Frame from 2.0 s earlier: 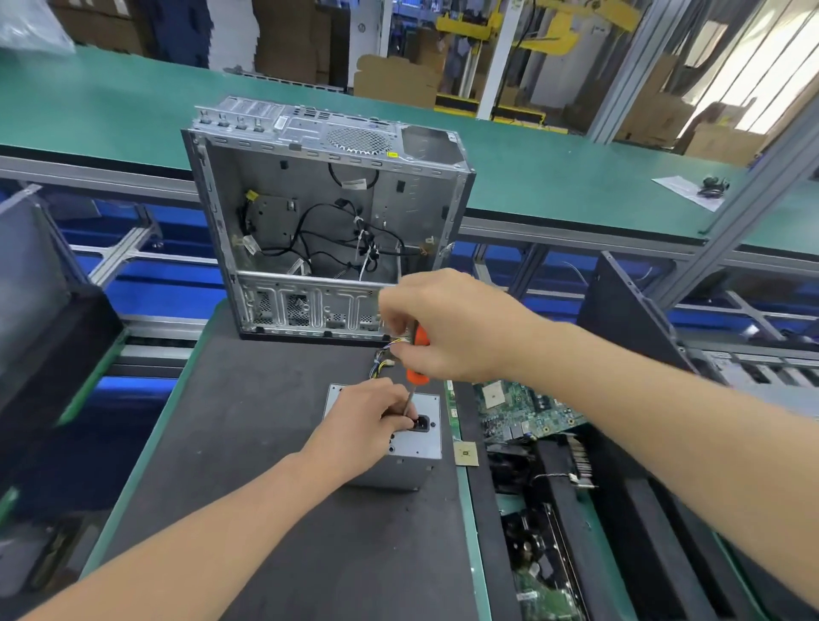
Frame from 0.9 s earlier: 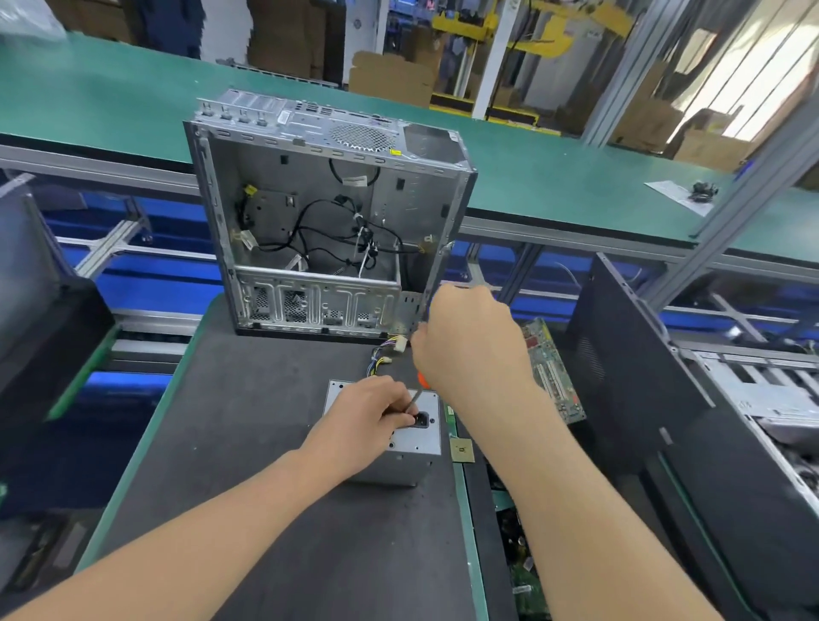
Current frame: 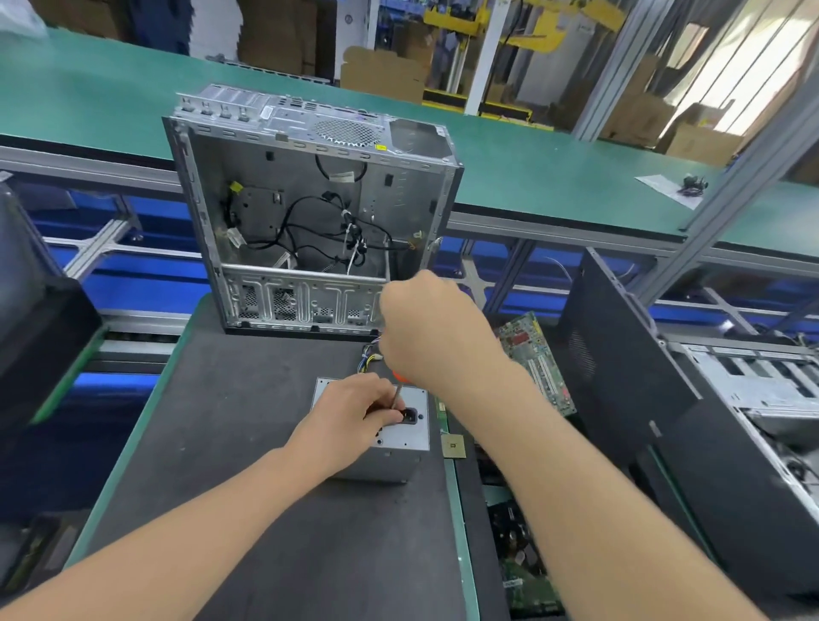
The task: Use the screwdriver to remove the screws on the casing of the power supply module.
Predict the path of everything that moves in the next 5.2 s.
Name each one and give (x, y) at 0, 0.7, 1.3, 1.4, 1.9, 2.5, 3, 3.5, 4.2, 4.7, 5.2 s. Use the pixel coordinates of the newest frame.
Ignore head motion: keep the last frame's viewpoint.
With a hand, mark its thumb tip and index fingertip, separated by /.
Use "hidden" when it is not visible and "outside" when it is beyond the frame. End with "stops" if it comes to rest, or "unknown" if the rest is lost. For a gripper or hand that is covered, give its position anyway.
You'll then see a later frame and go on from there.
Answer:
orange and black screwdriver: (401, 378) (405, 367) (417, 359) (413, 358) stops
left hand: (393, 412)/(396, 417) (394, 411)/(396, 418) (388, 407)/(401, 413) (381, 393)/(402, 396) (391, 397)/(402, 399) (408, 362)/(419, 344) (410, 369)/(423, 348) (414, 368)/(420, 364) (408, 366)/(420, 354) stops
right hand: (401, 319)/(409, 321) (410, 305)/(425, 311) (395, 298)/(445, 309) (388, 319)/(430, 312) (401, 354)/(401, 332) (412, 346)/(398, 332) (388, 322)/(422, 317) (385, 333)/(400, 316) (410, 348)/(402, 337) (389, 322)/(417, 313) (390, 346)/(392, 330)

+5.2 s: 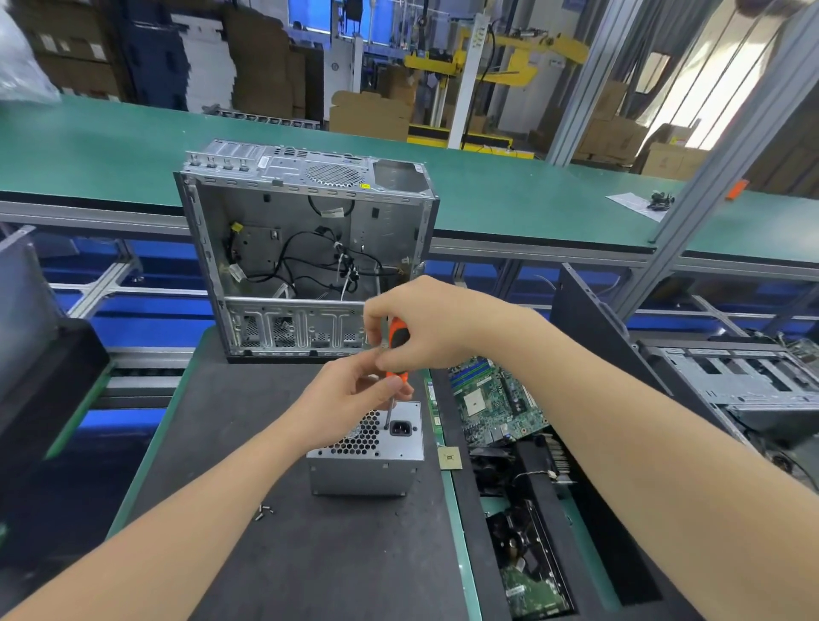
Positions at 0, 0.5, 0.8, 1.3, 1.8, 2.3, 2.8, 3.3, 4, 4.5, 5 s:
left hand: (398, 377)/(408, 369) (396, 380)/(405, 369) (402, 380)/(407, 382) (400, 377)/(407, 371) (404, 379)/(406, 376) (404, 376)/(410, 369) (402, 377)/(411, 372) (401, 374)/(410, 368) (400, 373)/(410, 363) (405, 378)/(411, 376) (390, 424)/(388, 424)
right hand: (378, 358)/(380, 344) (385, 355)/(385, 340) (410, 362)/(385, 366) (354, 326)/(404, 331) (411, 360)/(382, 366) (373, 331)/(403, 333) (367, 353)/(381, 343) (396, 358)/(390, 351) (371, 337)/(404, 331) (356, 326)/(406, 322) (392, 347)/(404, 338)

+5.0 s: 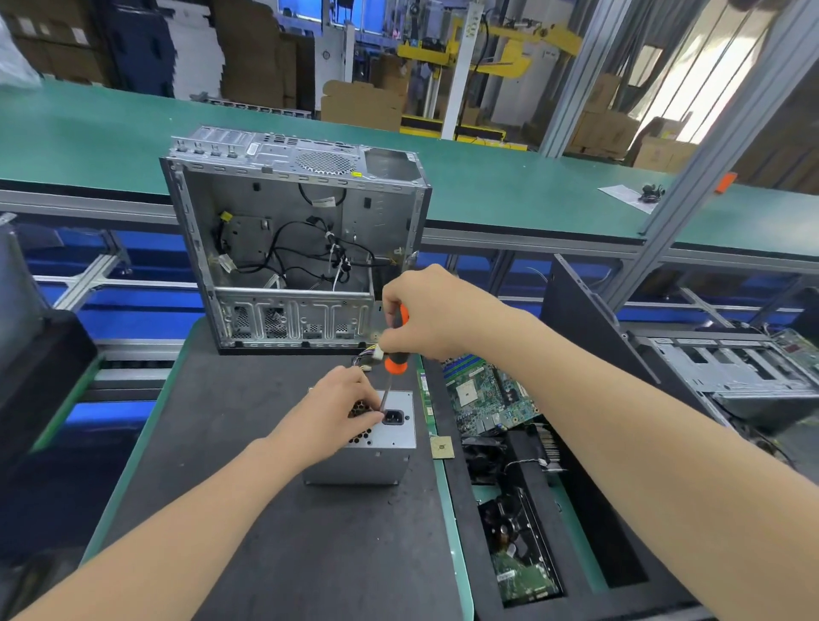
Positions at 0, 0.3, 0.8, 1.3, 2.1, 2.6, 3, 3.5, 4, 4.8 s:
orange and black screwdriver: (397, 359) (400, 356) (376, 340) (303, 374) (433, 379) (436, 375) (433, 371) (426, 373) (423, 370) (420, 382)
left hand: (382, 413)/(380, 414) (378, 420)/(368, 412) (283, 402)/(281, 412) (234, 498)/(235, 504) (377, 398)/(410, 405) (381, 398)/(413, 409) (380, 402)/(416, 407) (380, 404)/(418, 409) (418, 412)/(430, 415) (402, 416)/(419, 421)
right hand: (384, 335)/(396, 327) (385, 328)/(400, 320) (371, 314)/(388, 308) (297, 346)/(317, 339) (430, 349)/(446, 350) (436, 345)/(450, 348) (428, 343)/(442, 342) (425, 356)/(426, 347) (414, 324)/(436, 319) (411, 326)/(430, 320)

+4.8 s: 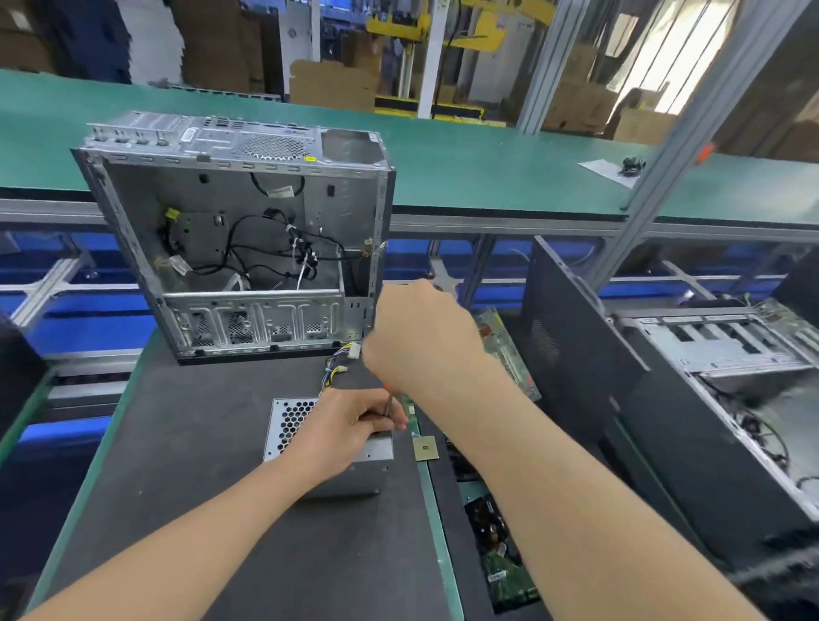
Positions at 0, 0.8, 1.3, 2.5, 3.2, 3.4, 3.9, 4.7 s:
right hand: (378, 327)/(396, 321) (386, 325)/(407, 328) (384, 359)/(394, 351) (382, 318)/(395, 308) (377, 355)/(385, 353) (381, 327)/(396, 329) (374, 382)/(384, 367) (374, 374)/(394, 368)

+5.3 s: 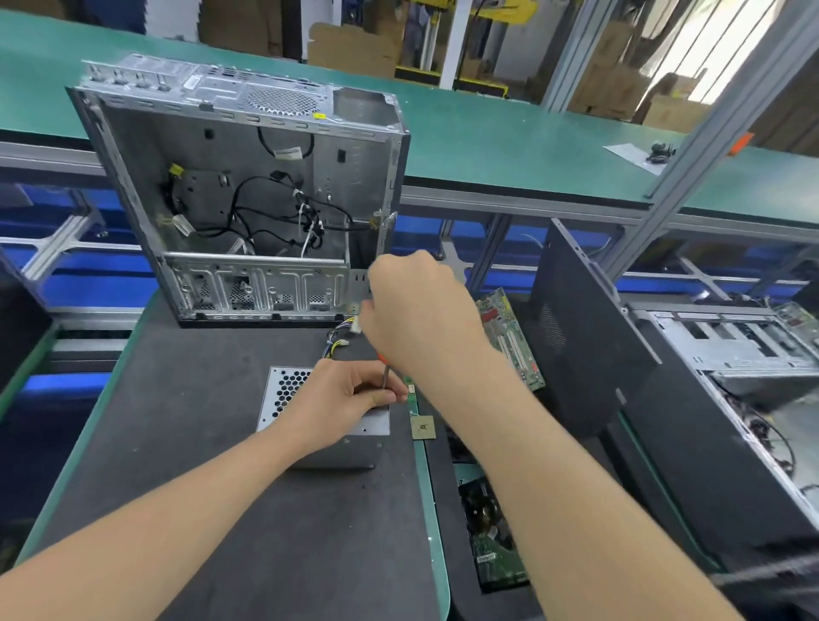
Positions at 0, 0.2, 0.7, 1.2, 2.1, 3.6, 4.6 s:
orange and black screwdriver: (385, 362) (390, 349) (398, 346) (392, 345) (391, 345) (391, 343) (387, 349)
left hand: (387, 393)/(405, 399) (388, 392)/(400, 394) (387, 392)/(401, 394) (376, 374)/(393, 372) (379, 387)/(395, 392) (381, 380)/(398, 385) (381, 381)/(392, 393)
right hand: (382, 293)/(393, 294) (371, 334)/(384, 320) (382, 337)/(390, 307) (398, 336)/(386, 315) (398, 330)/(382, 317) (389, 327)/(381, 312) (368, 338)/(374, 320)

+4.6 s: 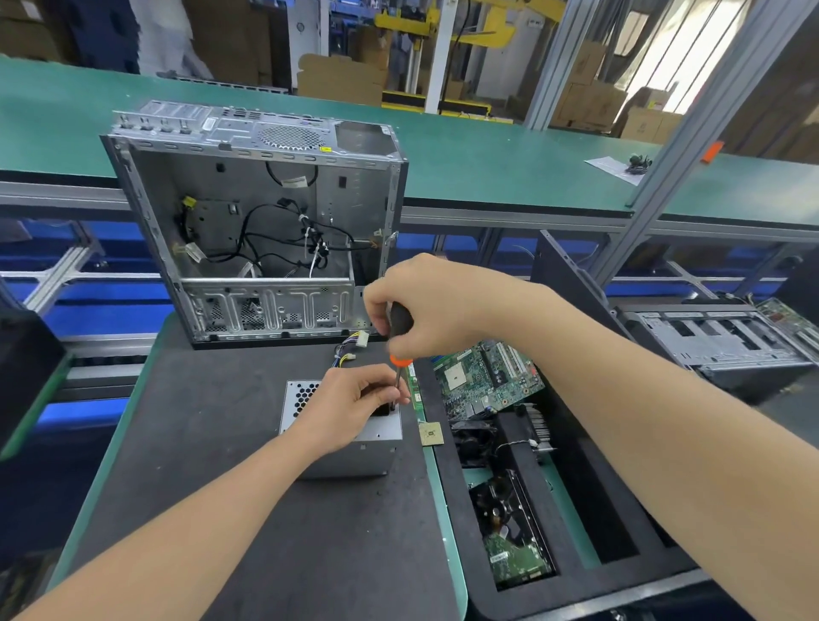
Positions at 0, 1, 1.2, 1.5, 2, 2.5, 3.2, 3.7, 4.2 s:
orange and black screwdriver: (401, 356) (400, 356) (401, 353) (397, 354) (400, 351) (401, 358) (404, 342) (414, 336) (313, 321)
left hand: (392, 389)/(403, 399) (392, 388)/(403, 401) (391, 388)/(406, 392) (391, 388)/(403, 400) (390, 388)/(403, 396) (393, 391)/(402, 402) (372, 403)/(405, 391) (395, 399)/(402, 387) (234, 409)/(233, 411)
right hand: (383, 347)/(387, 331) (354, 307)/(418, 301) (384, 329)/(397, 316) (387, 347)/(374, 330) (382, 327)/(397, 316) (352, 326)/(389, 308) (402, 340)/(396, 316) (413, 325)/(410, 306) (317, 313)/(345, 302)

